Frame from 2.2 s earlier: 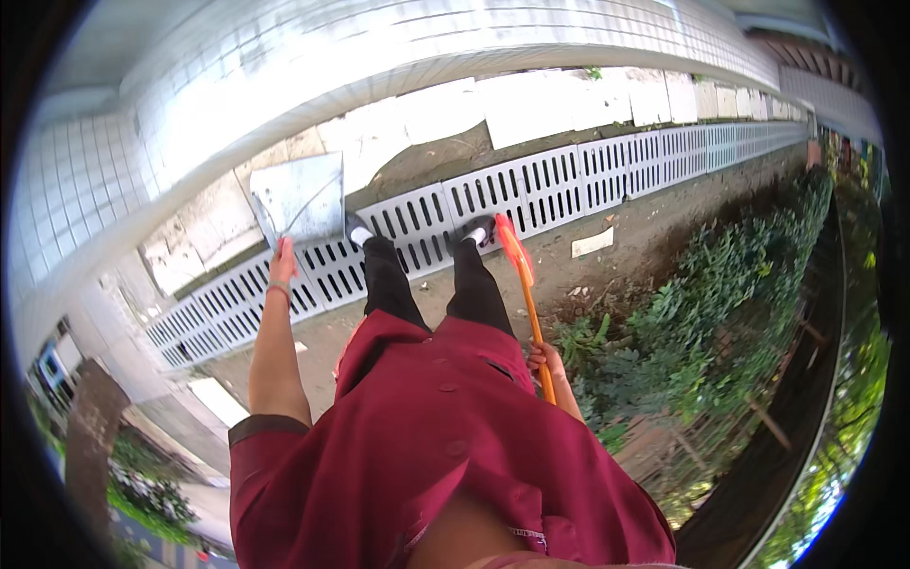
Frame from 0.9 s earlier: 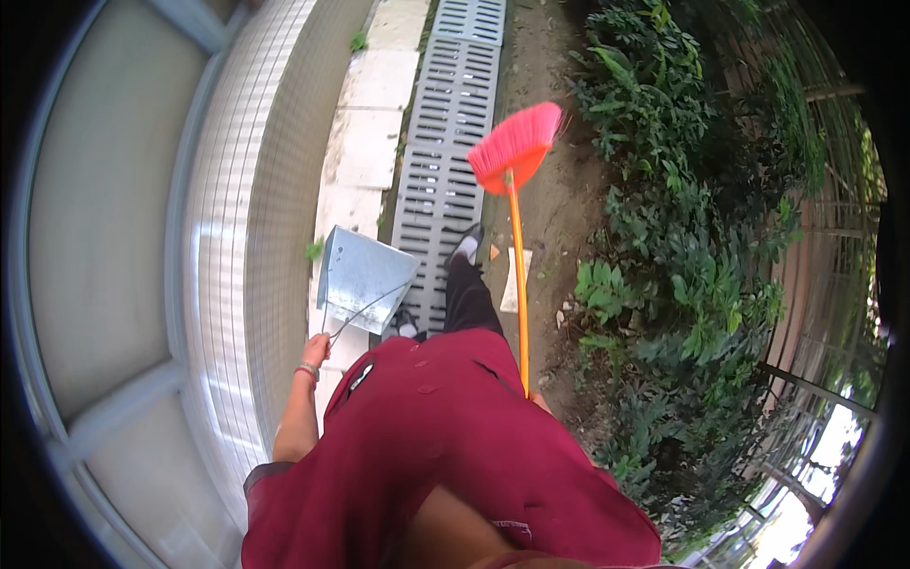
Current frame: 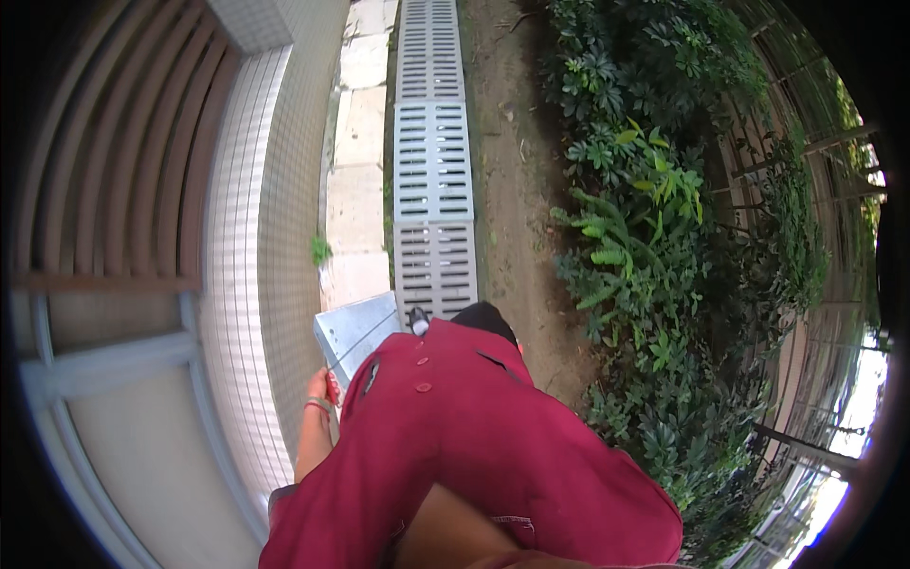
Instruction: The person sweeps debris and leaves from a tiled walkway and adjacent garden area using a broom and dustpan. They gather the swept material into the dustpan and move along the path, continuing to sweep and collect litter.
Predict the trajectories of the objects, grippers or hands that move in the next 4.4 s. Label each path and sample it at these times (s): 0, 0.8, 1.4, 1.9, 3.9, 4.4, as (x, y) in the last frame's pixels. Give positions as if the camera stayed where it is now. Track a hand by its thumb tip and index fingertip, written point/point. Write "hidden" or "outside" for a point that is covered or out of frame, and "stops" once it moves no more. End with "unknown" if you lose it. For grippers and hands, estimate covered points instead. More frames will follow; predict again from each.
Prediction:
orange broom with pink-red bristles: hidden (491, 55) (478, 38) outside outside outside
metal dustpan with wire handle: (358, 334) (355, 117) (375, 13) outside outside outside
left hand: (324, 367)/(331, 376) (312, 139)/(314, 144) (342, 17)/(342, 19) outside outside outside
right hand: (526, 381)/(528, 389) (500, 82)/(501, 89) (481, 49)/(487, 61) outside outside outside

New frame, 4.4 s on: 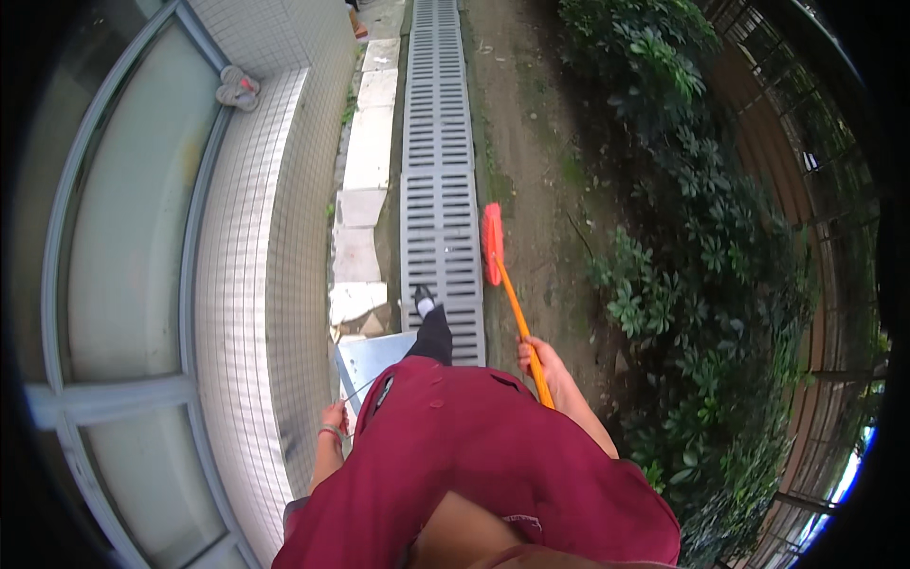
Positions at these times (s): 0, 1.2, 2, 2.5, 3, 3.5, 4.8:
orange broom with pink-red bristles: (515, 306) (440, 34) (415, 25) outside outside outside outside
metal dustpan with wire handle: (373, 367) (380, 83) (369, 60) (372, 38) outside outside outside
left hand: (342, 399)/(343, 409) (347, 95)/(352, 101) (351, 65)/(352, 72) (355, 43)/(357, 46) outside outside outside
right hand: (525, 337)/(520, 340) (472, 52)/(476, 60) (440, 21)/(447, 25) outside outside outside outside

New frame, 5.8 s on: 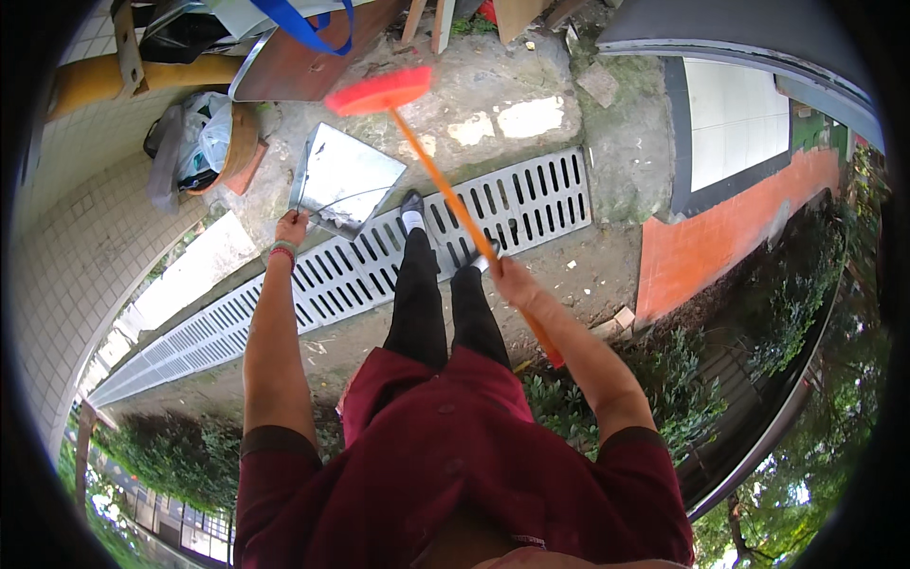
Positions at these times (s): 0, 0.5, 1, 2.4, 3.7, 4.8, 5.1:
orange broom with pink-red bristles: (448, 195) (463, 222) (595, 280) (639, 126) (710, 242) (800, 257) (806, 260)
metal dustpan with wire handle: (344, 181) (358, 177) (453, 176) (535, 163) (591, 157) (784, 159) (794, 166)
crumpled white tissue: (336, 216) (364, 211) (402, 205) hidden hidden (727, 105) (743, 121)
left hand: (305, 212)/(301, 223) (314, 219)/(311, 232) (360, 276)/(352, 294) (507, 204)/(500, 217) (538, 202)/(537, 215) (795, 143)/(797, 146) (803, 143)/(806, 147)
right hand: (493, 260)/(499, 272) (514, 324)/(522, 326) (575, 375)/(567, 384) (663, 190)/(658, 199) (708, 329)/(698, 337) (796, 288)/(794, 293) (804, 277)/(803, 279)

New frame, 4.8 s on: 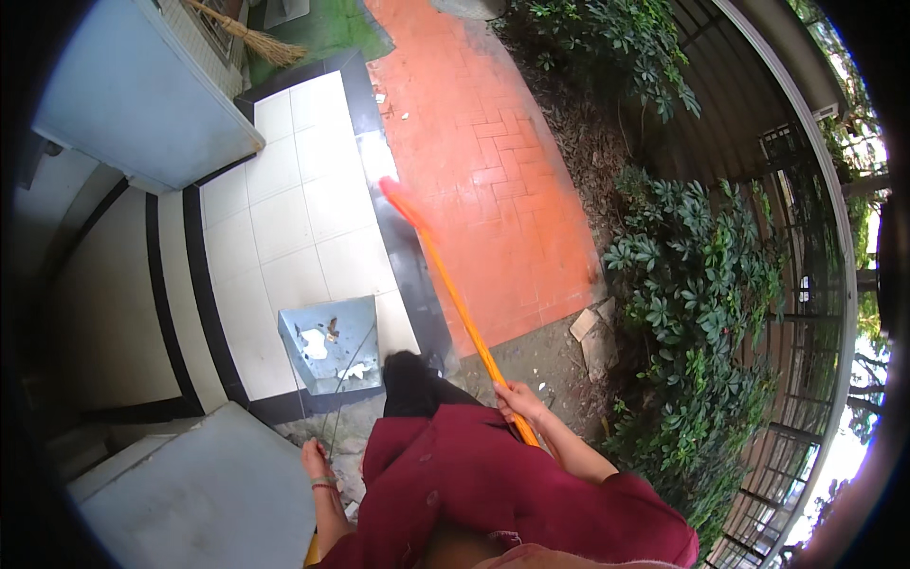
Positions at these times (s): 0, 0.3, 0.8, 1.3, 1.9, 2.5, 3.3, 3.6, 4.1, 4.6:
orange broom with pink-red bristles: (458, 303) (471, 233) (460, 106) (479, 79) (450, 3) outside outside outside outside outside
metal dustpan with wire handle: (331, 346) (330, 273) (334, 167) (381, 84) (431, 39) (445, 65) (434, 75) (433, 41) outside outside
crumpled white tissue: (313, 343) (313, 269) (312, 162) (360, 75) (411, 36) (428, 66) hidden hidden hidden hidden
small white and green wrapper: (381, 102) (381, 102) (381, 102) (381, 102) (381, 102) (428, 0) (464, 82) hidden hidden hidden
left hand: (314, 439)/(316, 447) (293, 364)/(295, 372) (272, 260)/(273, 269) (300, 130)/(304, 136) (422, 71)/(431, 74) (443, 86)/(451, 98) (455, 91)/(464, 98) (420, 50)/(422, 54) outside outside
right hand: (495, 381)/(500, 392) (495, 282)/(496, 294) (487, 149)/(488, 160) (507, 106)/(509, 113) (476, 18)/(479, 25) outside outside outside outside outside

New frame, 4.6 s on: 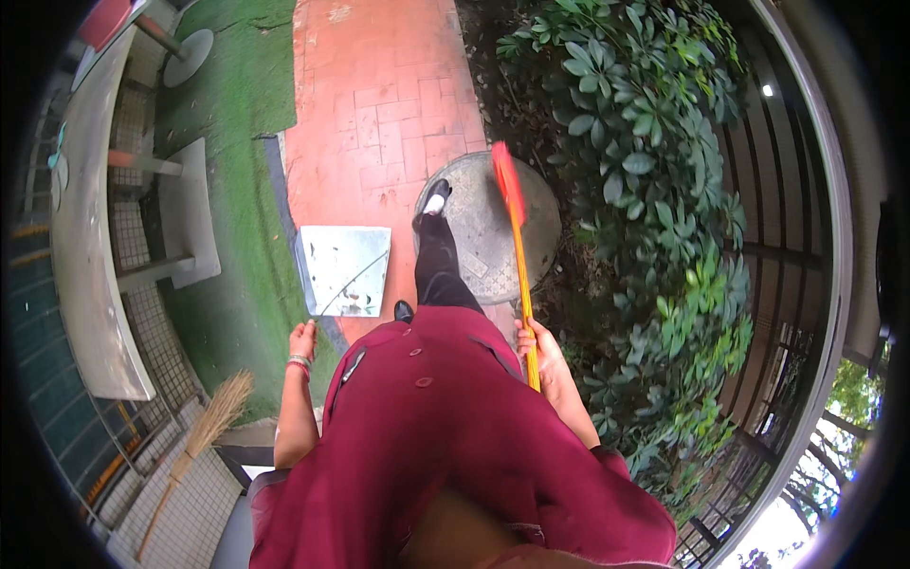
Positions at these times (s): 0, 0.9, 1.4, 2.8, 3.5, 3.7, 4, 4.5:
orange broom with pink-red bristles: (520, 263) (533, 141) (487, 121) (469, 76) (498, 28) (474, 25) (460, 25) outside
metal dustpan with wire handle: (346, 270) (382, 58) (391, 58) (391, 50) (380, 21) (381, 12) (376, 11) (360, 5)
white piece of paper: hidden (474, 50) (468, 35) (419, 18) hidden hidden hidden hidden
left hand: (310, 320)/(312, 331) (352, 78)/(344, 87) (384, 57)/(374, 67) (375, 47)/(368, 55) (357, 30)/(351, 36) (371, 18)/(363, 27) (371, 14)/(365, 22) (314, 9)/(309, 17)
right hand: (529, 318)/(521, 325) (550, 191)/(539, 197) (491, 154)/(490, 164) (468, 100)/(471, 112) (496, 38)/(491, 39) (463, 31)/(457, 35) (477, 40)/(474, 43) outside

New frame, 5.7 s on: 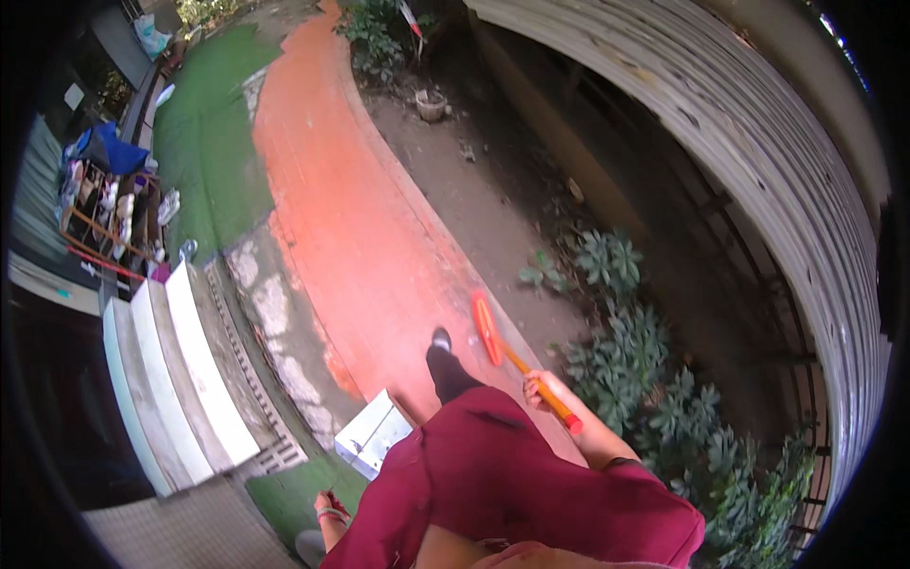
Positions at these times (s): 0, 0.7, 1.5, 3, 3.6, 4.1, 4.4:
orange broom with pink-red bristles: (520, 367) (348, 137) (326, 61) (344, 54) (347, 47) (342, 50) (341, 53)
metal dustpan with wire handle: (375, 434) (275, 254) (255, 142) (300, 46) (319, 38) stops
left hand: (324, 488)/(330, 493) (237, 281)/(239, 285) (221, 161)/(222, 161) (280, 47)/(277, 52) (316, 40)/(312, 44) (324, 42)/(322, 47) (324, 43)/(322, 47)
right hand: (524, 376)/(533, 380) (382, 188)/(389, 192) (332, 73)/(332, 78) (332, 60)/(327, 62) (332, 49)/(328, 49) (313, 49)/(309, 50) (324, 56)/(319, 58)

